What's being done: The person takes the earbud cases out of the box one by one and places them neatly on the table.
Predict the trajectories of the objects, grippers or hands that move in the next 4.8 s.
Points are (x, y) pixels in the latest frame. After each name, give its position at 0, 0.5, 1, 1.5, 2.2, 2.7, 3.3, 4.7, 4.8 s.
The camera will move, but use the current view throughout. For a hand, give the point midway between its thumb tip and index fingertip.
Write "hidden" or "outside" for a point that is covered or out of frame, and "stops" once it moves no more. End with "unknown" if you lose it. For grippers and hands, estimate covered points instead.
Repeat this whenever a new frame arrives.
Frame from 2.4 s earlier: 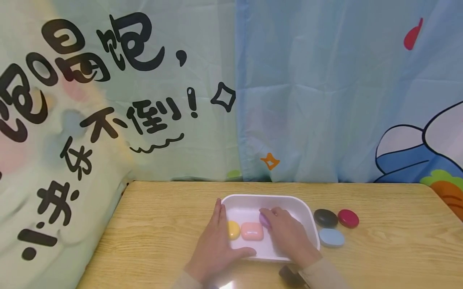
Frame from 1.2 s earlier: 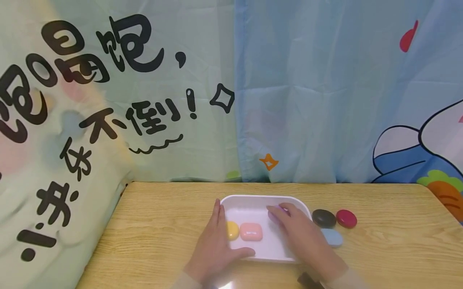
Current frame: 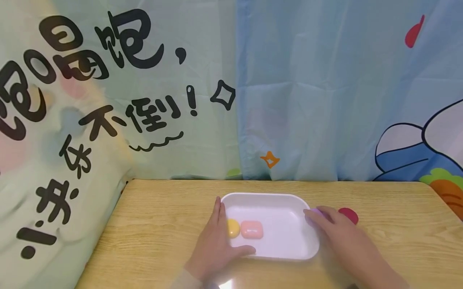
purple oval earbud case: hidden (329, 223) (340, 228) (350, 231) (353, 236) (354, 237) (360, 236) stops

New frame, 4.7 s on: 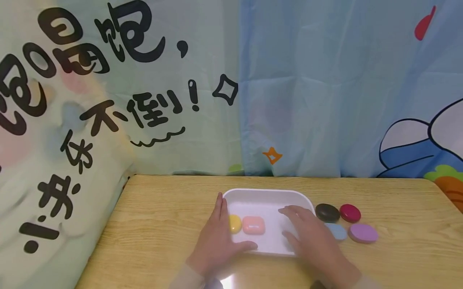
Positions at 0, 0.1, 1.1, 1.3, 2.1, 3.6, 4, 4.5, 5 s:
pink rectangular earbud case: (253, 225) (253, 225) (253, 225) (253, 225) (252, 225) (265, 222) (278, 224) (298, 229) (318, 237)
right hand: (294, 215) (291, 216) (264, 215) (264, 215) (263, 218) (276, 214) (289, 217) (307, 223) (324, 232)

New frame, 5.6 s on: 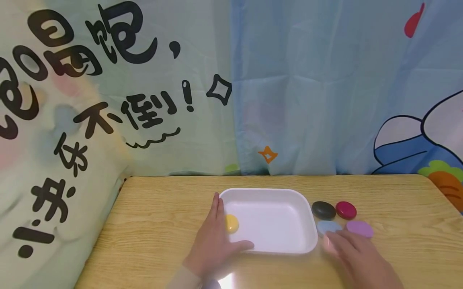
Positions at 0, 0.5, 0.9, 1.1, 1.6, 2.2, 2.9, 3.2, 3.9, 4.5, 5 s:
pink rectangular earbud case: (330, 244) (330, 250) (329, 251) (329, 252) (329, 254) (337, 253) stops
right hand: (334, 240) (326, 249) (325, 253) (325, 257) (325, 257) (330, 247) (308, 223) (294, 217) (264, 214) (253, 214) (248, 217)

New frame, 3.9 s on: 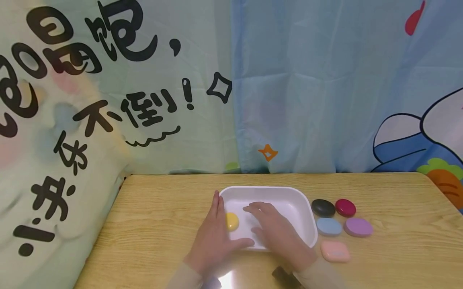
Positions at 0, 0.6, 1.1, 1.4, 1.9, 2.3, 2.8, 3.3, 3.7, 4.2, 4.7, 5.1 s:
yellow round earbud case: (231, 221) (231, 221) (231, 221) (231, 221) (232, 224) (233, 223) (239, 218) (249, 215) (256, 214) (278, 216) (301, 221) (321, 228)
right hand: (264, 212) (253, 212) (248, 215) (248, 219) (247, 219) (248, 218) (252, 214) (259, 208) (268, 209) (287, 213) (308, 217) (323, 224)

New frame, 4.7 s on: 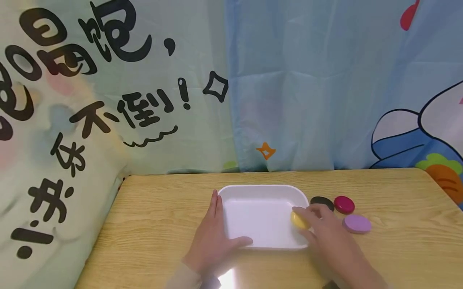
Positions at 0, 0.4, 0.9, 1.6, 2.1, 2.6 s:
yellow round earbud case: (300, 219) (319, 226) (341, 233) (355, 239) (357, 244) hidden
right hand: (306, 214) (322, 221) (340, 223) (355, 231) (355, 239) unknown

